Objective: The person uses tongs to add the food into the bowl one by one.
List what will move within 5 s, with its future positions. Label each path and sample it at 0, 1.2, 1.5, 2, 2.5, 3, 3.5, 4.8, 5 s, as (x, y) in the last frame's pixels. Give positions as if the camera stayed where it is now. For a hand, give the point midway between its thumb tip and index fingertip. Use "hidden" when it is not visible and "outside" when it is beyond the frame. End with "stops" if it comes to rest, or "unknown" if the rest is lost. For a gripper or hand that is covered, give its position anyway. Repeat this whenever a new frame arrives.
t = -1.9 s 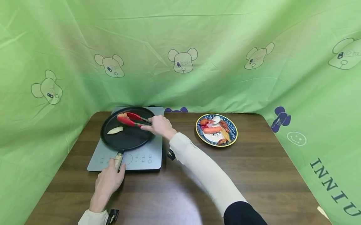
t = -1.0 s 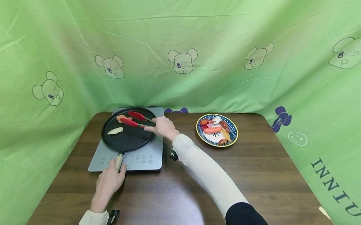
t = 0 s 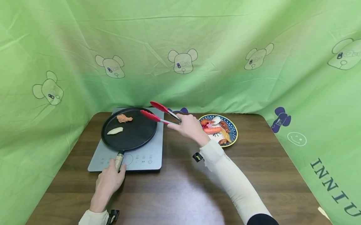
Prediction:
red-tipped tongs: (166, 117) (195, 120) (207, 124) (222, 129) (233, 134) (237, 138) (238, 139) (243, 138) (244, 137)
right hand: (175, 124) (205, 131) (215, 130) (229, 132) (241, 142) (247, 147) (247, 147) (253, 145) (253, 144)

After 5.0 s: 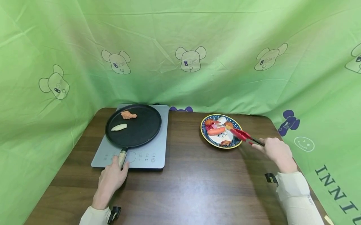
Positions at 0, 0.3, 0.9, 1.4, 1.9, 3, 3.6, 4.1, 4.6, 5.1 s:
red-tipped tongs: (250, 140) (250, 140) (247, 139) (241, 138) (235, 137) (211, 132) (201, 132) (191, 134) (183, 135) (174, 135)
flat yellow-brown food slice: (231, 129) (229, 128) (227, 124) (220, 122) (214, 120) (188, 116) (177, 118) (167, 119) (157, 121) (148, 123)
right hand: (260, 147) (258, 145) (256, 145) (251, 145) (246, 143) (222, 137) (209, 139) (201, 141) (192, 141) (184, 141)

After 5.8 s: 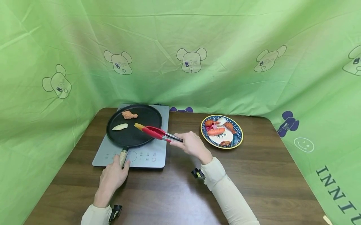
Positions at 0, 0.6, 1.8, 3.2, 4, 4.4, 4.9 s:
red-tipped tongs: (165, 136) (160, 138) (152, 138) (182, 131) (209, 132) (219, 133) (228, 133)
flat yellow-brown food slice: (141, 128) (137, 130) (129, 132) (135, 132) stops
right hand: (174, 141) (169, 142) (160, 142) (192, 138) (220, 135) (229, 137) (242, 136)

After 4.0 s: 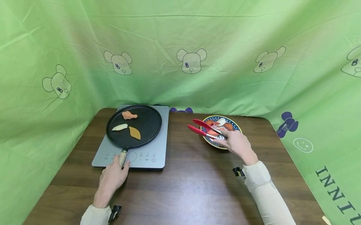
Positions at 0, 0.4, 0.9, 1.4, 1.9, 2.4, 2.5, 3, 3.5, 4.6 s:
red-tipped tongs: (209, 133) (218, 134) (228, 133) (229, 134) (232, 135) (230, 135) (231, 135) (232, 136) (234, 138) (237, 133)
orange-red toy sausage: (214, 133) (214, 133) (214, 133) (214, 133) (214, 133) (214, 133) (217, 132) (218, 133) (220, 133) (222, 123)
right hand: (220, 136) (229, 138) (241, 136) (243, 137) (246, 138) (245, 138) (244, 138) (244, 140) (246, 140) (249, 140)

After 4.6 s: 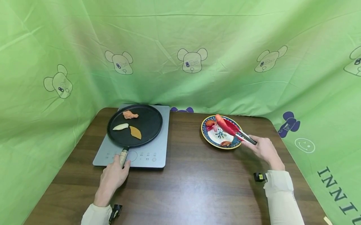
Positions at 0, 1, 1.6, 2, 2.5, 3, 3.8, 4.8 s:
red-tipped tongs: (238, 133) (225, 129) (212, 127) (201, 127) (189, 128) (180, 128) (167, 132) (165, 127)
orange-red toy sausage: (222, 122) (209, 115) (194, 113) (182, 114) (171, 115) (162, 117) (150, 124) (150, 121)
right hand: (250, 140) (236, 136) (221, 133) (209, 135) (199, 135) (190, 135) (178, 141) (176, 135)

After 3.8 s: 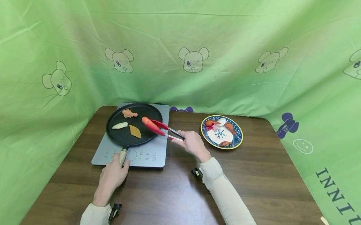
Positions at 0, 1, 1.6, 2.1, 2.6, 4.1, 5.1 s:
red-tipped tongs: (167, 131) (165, 127) (165, 124) (163, 122) (161, 119) (157, 119) (192, 117)
orange-red toy sausage: (150, 124) (150, 120) (150, 117) (149, 115) (147, 113) stops
right hand: (178, 140) (176, 135) (175, 131) (173, 128) (170, 125) (165, 125) (203, 126)

